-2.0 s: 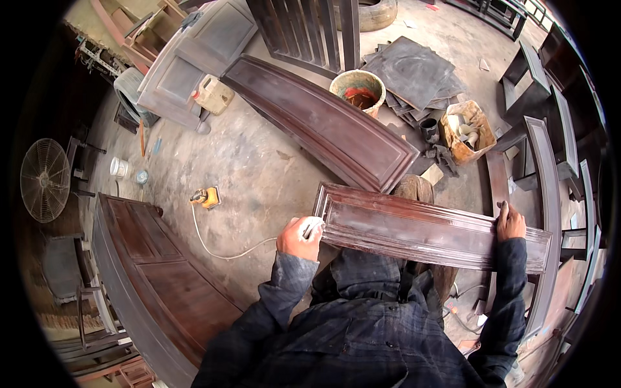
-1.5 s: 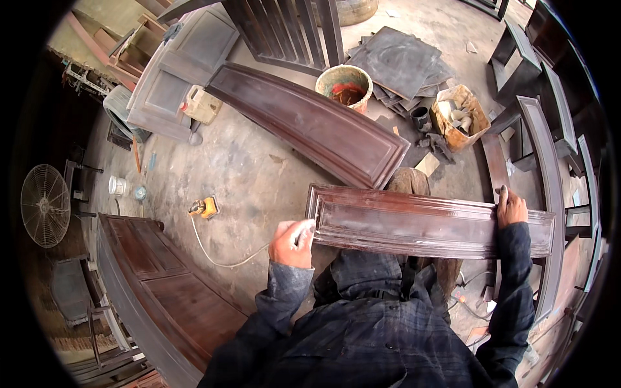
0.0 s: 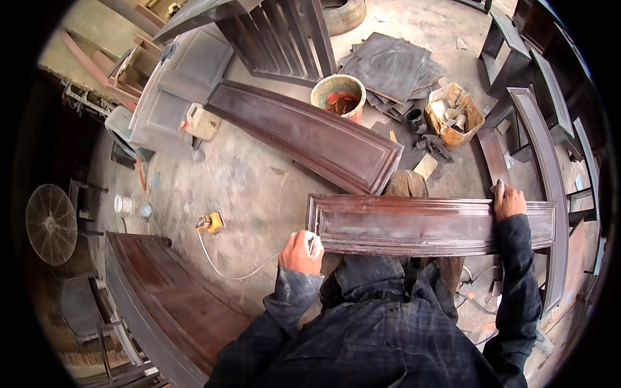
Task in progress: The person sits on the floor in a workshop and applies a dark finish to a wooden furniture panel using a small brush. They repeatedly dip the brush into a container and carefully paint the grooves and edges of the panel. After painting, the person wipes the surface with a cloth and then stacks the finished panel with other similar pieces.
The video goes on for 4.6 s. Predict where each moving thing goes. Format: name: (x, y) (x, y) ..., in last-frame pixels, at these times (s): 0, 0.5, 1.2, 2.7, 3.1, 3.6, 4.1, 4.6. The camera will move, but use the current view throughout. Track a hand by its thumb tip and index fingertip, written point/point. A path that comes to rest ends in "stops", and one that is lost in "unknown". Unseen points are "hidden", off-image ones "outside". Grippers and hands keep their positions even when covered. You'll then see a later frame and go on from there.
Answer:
long dark brown wooden panel: (432, 227) (432, 227) (429, 227) (435, 227) (438, 227) (452, 218) (506, 226) (497, 229)
small folded white sandpaper: (313, 244) (313, 225) (305, 213) (316, 198) (363, 199) hidden hidden hidden
left hand: (317, 243)/(311, 239) (319, 224)/(311, 218) (310, 217)/(305, 212) (316, 200)/(322, 195) (355, 204)/(363, 199) (447, 206)/(452, 202) (529, 198)/(531, 195) (540, 198)/(541, 193)
right hand: (498, 181)/(496, 191) (498, 182)/(496, 192) (498, 180)/(496, 190) (497, 182)/(495, 193) (495, 183)/(494, 194) (545, 212)/(553, 200) (547, 209)/(547, 213) (546, 210)/(546, 212)

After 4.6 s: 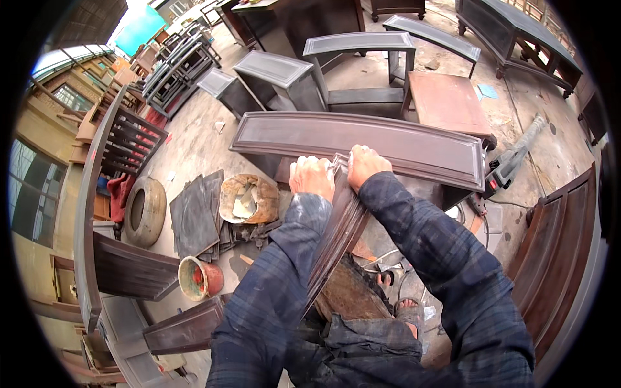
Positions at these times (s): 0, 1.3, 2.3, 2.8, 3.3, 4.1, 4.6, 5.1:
long dark brown wooden panel: (336, 238) (317, 269) (317, 258) (329, 240) (316, 253) (313, 261) (359, 219) (296, 277)
left hand: (330, 167)/(326, 164) (268, 292)/(267, 288) (293, 254)/(292, 250) (315, 205)/(313, 202) (290, 261)/(290, 254) (291, 262)/(288, 259) (340, 174)/(335, 170) (237, 345)/(238, 341)
right hand: (352, 156)/(357, 155) (369, 141)/(376, 137) (361, 150)/(368, 148) (353, 156)/(361, 153) (361, 152)/(368, 151) (360, 150)/(369, 146) (360, 150)/(367, 147) (354, 144)/(361, 143)

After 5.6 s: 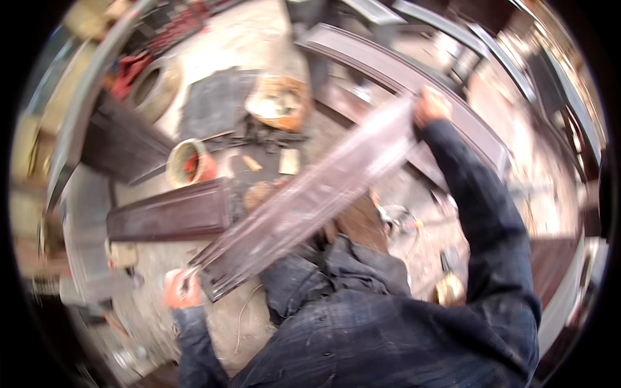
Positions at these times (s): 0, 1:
long dark brown wooden panel: (310, 194) (265, 229)
small folded white sandpaper: (186, 278) (265, 279)
left hand: (196, 276)/(194, 269) (261, 285)/(258, 279)
right hand: (416, 98)/(418, 92) (274, 279)/(261, 271)

